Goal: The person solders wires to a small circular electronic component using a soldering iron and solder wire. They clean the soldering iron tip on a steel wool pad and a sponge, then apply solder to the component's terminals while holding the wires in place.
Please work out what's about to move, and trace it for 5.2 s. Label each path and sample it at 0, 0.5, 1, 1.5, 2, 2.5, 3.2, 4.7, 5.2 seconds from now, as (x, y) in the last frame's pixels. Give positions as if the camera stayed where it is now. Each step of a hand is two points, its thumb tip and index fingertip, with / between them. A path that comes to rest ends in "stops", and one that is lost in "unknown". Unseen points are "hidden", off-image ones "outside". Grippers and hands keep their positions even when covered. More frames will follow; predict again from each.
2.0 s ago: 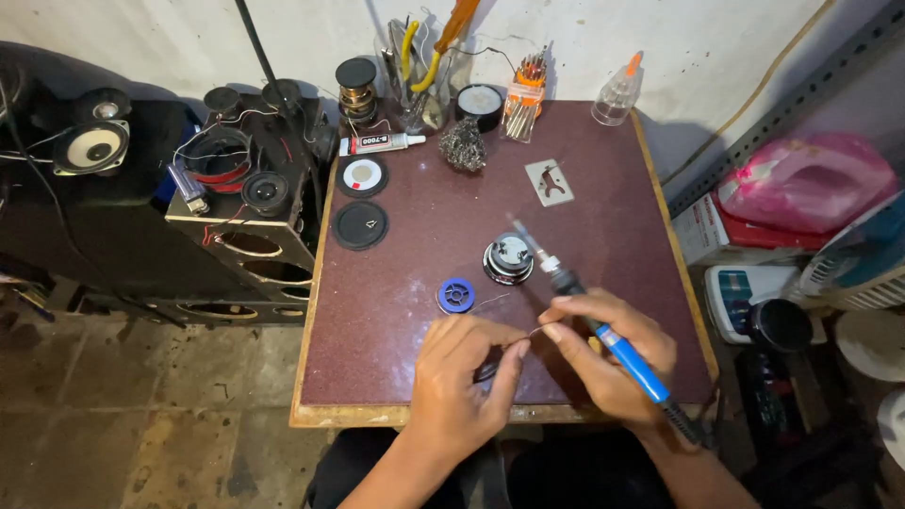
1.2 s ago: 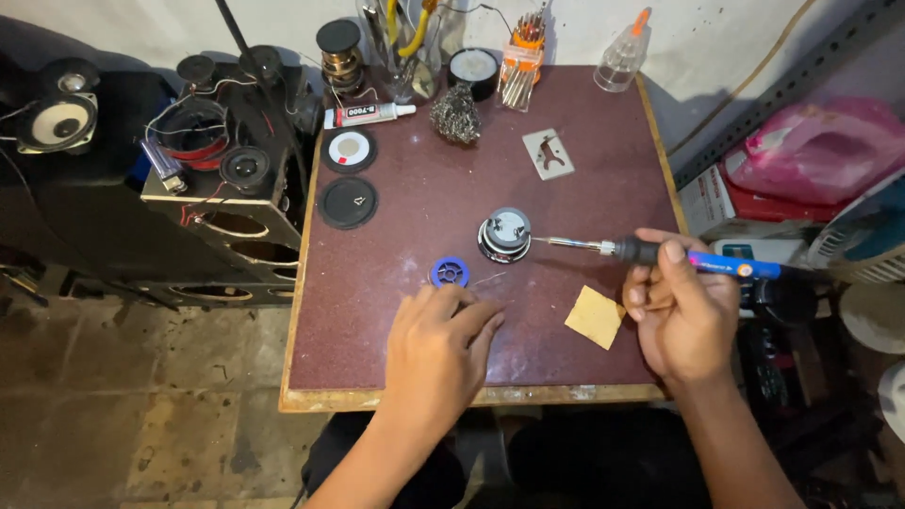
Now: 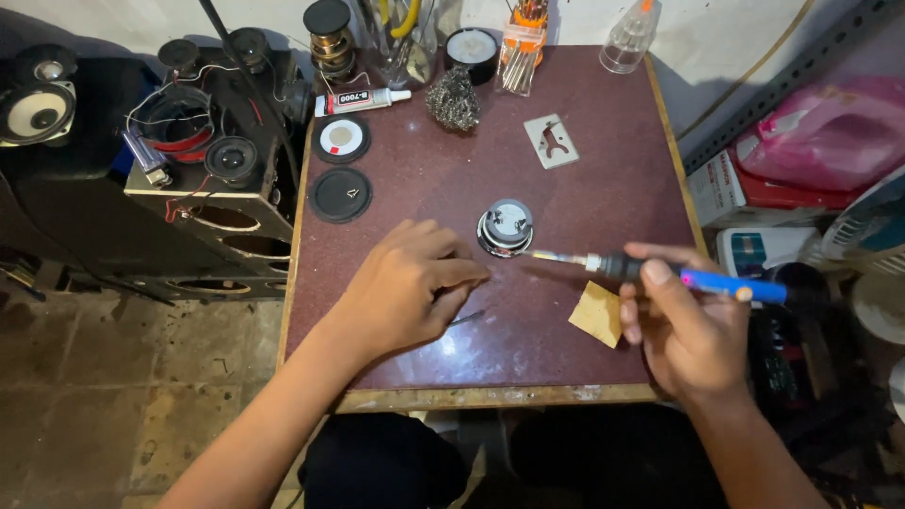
blue soldering iron: (653, 273) (658, 334) (643, 346) (625, 371) (615, 374) (611, 375) (583, 397) (596, 400) (677, 343)
left hand: (477, 281)/(488, 278) (476, 293)/(490, 287) (480, 296)/(503, 288) (477, 295)/(502, 291) (476, 296)/(503, 290) (475, 294)/(504, 288) (479, 296)/(501, 285) (484, 297)/(503, 291) (495, 343)/(456, 324)
right hand: (647, 269)/(632, 253) (646, 329)/(631, 298) (625, 347)/(620, 322) (603, 373)/(606, 341) (592, 374)/(597, 344) (589, 377)/(592, 347) (561, 395)/(574, 364) (572, 394)/(585, 367) (658, 341)/(669, 307)

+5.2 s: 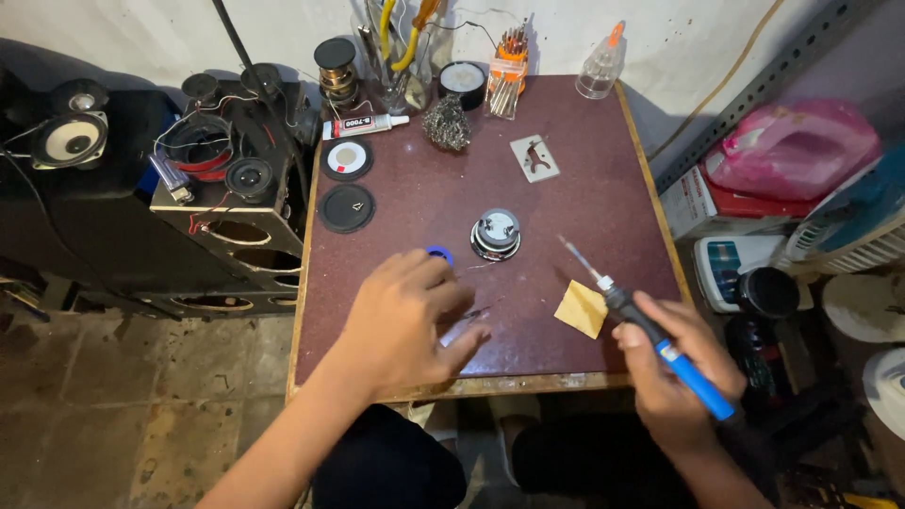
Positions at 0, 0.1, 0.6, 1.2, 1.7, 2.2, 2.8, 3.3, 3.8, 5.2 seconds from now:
blue soldering iron: (648, 328) (659, 315) (668, 289) (614, 298) (601, 303) (611, 296) (622, 272) (608, 268) (537, 206) (613, 247)
short red and black wire: (470, 317) (468, 317) (486, 313) (508, 331) (513, 333) (510, 328) (473, 303) (459, 296) (446, 288) (491, 308)
small round silver speaker driver: (495, 233) (495, 233) (495, 233) (495, 233) (495, 233) (495, 233) (495, 233) (495, 233) (498, 231) (498, 183)
left hand: (489, 332)/(454, 317) (486, 329)/(470, 310) (495, 319)/(490, 315) (516, 332)/(516, 326) (523, 334)/(519, 329) (516, 328)/(514, 324) (475, 304)/(477, 314) (464, 300)/(466, 303) (448, 293)/(450, 294) (526, 298)/(531, 283)
right hand: (632, 326)/(640, 297) (645, 312)/(649, 283) (652, 286)/(662, 253) (573, 328)/(589, 279) (561, 332)/(579, 289) (573, 314)/(590, 278) (586, 286)/(595, 246) (567, 292)/(580, 246) (498, 243)/(505, 186) (649, 268)/(619, 237)

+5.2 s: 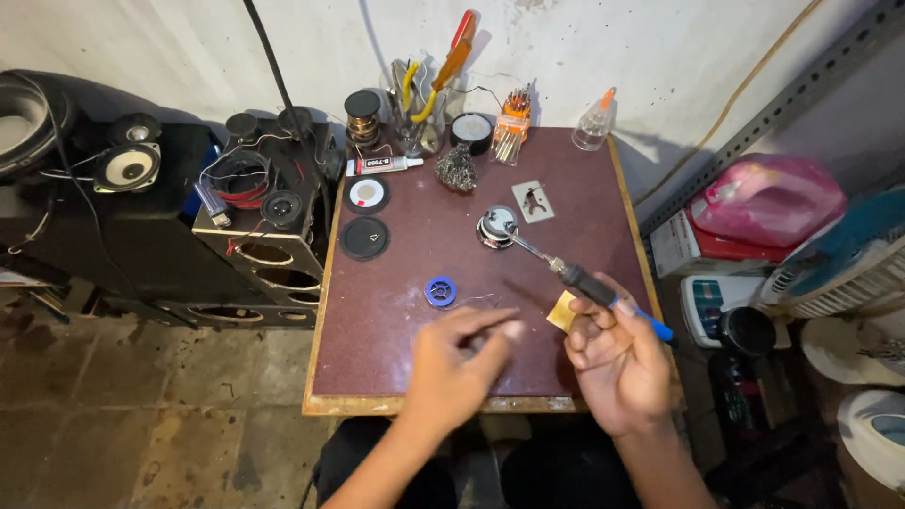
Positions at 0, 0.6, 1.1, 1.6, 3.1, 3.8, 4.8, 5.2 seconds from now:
blue soldering iron: (594, 288) (553, 285) (546, 283) (565, 284) (586, 239) (601, 264) (587, 303) (588, 302)
short red and black wire: (488, 334) (460, 345) (463, 344) (471, 335) stops
steel wool ball: (455, 168) (455, 168) (455, 168) (455, 168) (491, 211) (459, 215) (467, 216) (467, 216)
left hand: (517, 329)/(522, 316) (561, 289)/(557, 327) (566, 293)/(565, 310) (587, 298)/(573, 310) (475, 224)/(495, 197) (442, 236)/(452, 186) (484, 296)/(484, 296) (481, 291)/(485, 288)
right hand: (622, 308)/(599, 280) (567, 337)/(546, 341) (576, 310)/(596, 289) (589, 305)/(591, 286) (599, 248)/(593, 229) (615, 275)/(614, 252) (601, 315)/(601, 289) (602, 314)/(601, 289)

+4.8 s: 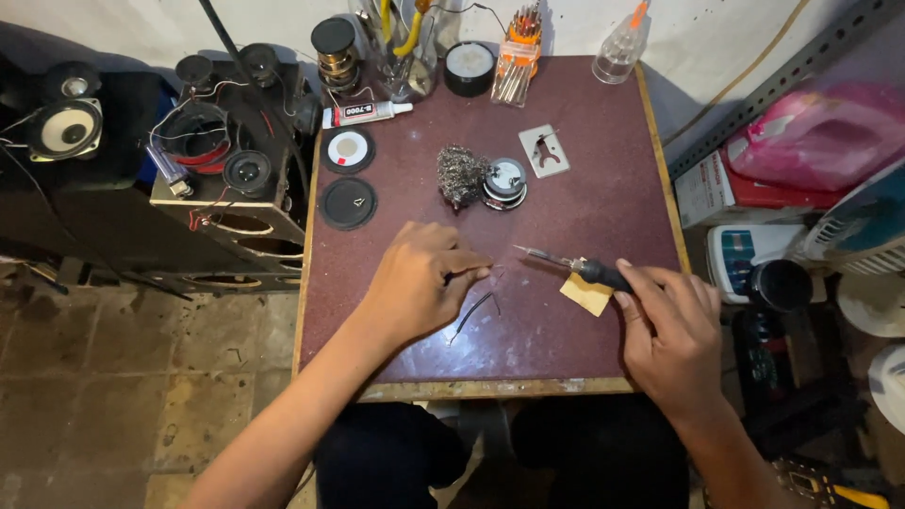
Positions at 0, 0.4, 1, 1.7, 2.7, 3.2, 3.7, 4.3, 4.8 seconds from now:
blue soldering iron: (605, 276) (607, 274) (604, 275) (598, 279) (582, 287) stops
right hand: (622, 289)/(623, 260) (623, 287)/(623, 260) (618, 288)/(619, 260) (612, 292)/(610, 264) (607, 302)/(591, 276) stops

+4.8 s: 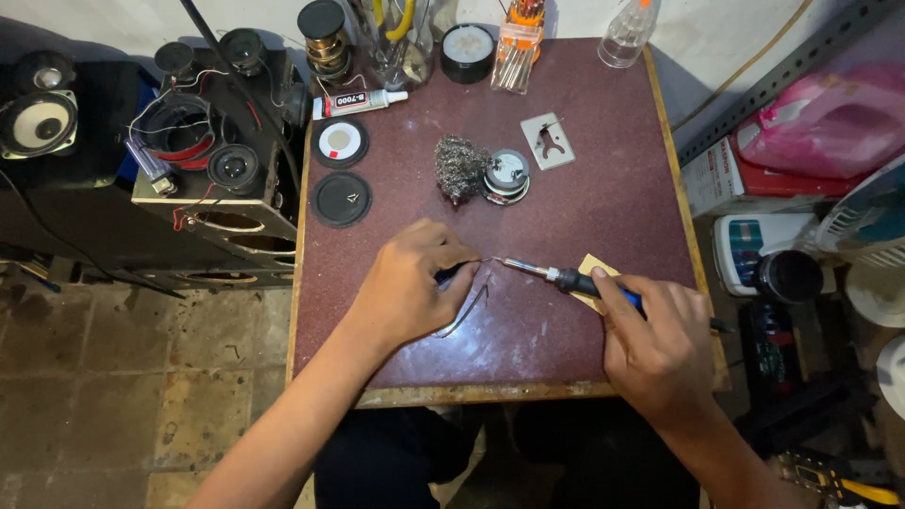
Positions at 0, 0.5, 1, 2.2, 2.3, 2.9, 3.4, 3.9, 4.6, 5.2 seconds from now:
blue soldering iron: (585, 284) (585, 285) (589, 282) (603, 274) (607, 274) (637, 253) (630, 262) (594, 292) (592, 280) (617, 270)
short red and black wire: (471, 307) (471, 307) (471, 307) (492, 295) (495, 292) (512, 327) (520, 330) (529, 338) (533, 332) (532, 309)
blue spool of solder wire: (444, 276) (447, 274) (445, 272) (423, 270) stops
left hand: (476, 264)/(481, 257) (479, 263)/(481, 258) (473, 261)/(480, 257) (484, 299)/(484, 301) (483, 298)/(483, 299) (502, 327)/(505, 335) (511, 331)/(517, 339) (523, 332)/(529, 340) (553, 343)/(559, 306) (538, 316)/(546, 314)
right hand: (613, 298)/(596, 275) (612, 300)/(595, 275) (611, 297)/(601, 272) (622, 292)/(621, 263) (624, 292)/(624, 263) (654, 274)/(668, 241) (618, 285)/(620, 257) (563, 311)/(574, 326) (569, 294)/(584, 318) (587, 289)/(578, 283)

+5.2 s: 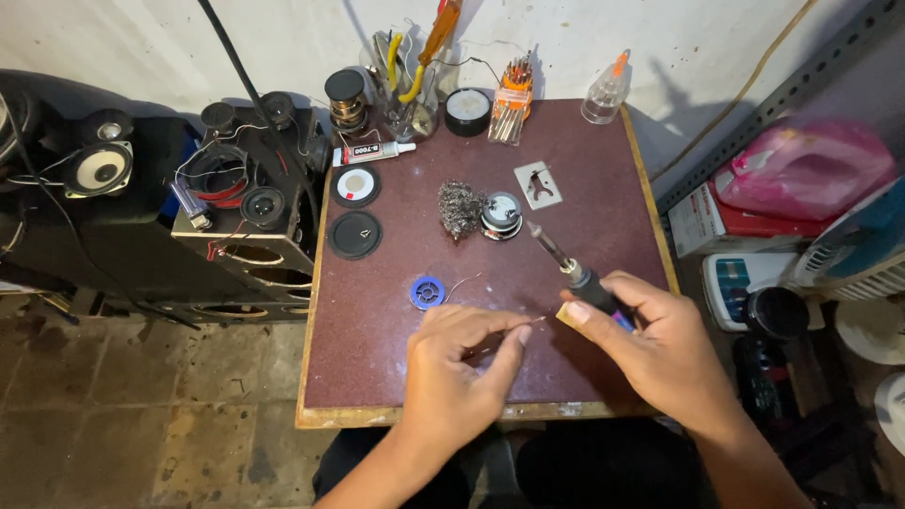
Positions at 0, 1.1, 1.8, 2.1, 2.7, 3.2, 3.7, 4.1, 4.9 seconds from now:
blue soldering iron: (595, 294) (604, 253) (612, 252) (611, 251) (609, 251) (597, 255) (592, 258) (592, 262) (591, 249)
short red and black wire: (520, 325) (481, 232) (500, 195) (493, 202) (487, 249) (476, 253) stops
steel wool ball: (460, 208) (464, 185) (464, 153) stops
left hand: (526, 331)/(533, 330) (470, 239)/(475, 234) (498, 200)/(502, 197) (490, 217)/(495, 214) (478, 258)/(482, 251) stops
right hand: (570, 311)/(563, 306) (594, 256)/(598, 232) (603, 257)/(608, 232) (602, 256)/(607, 232) (599, 255)/(606, 233) (592, 255)/(594, 233) (589, 258)/(587, 237) (588, 261)/(586, 239) (590, 251)/(587, 231)

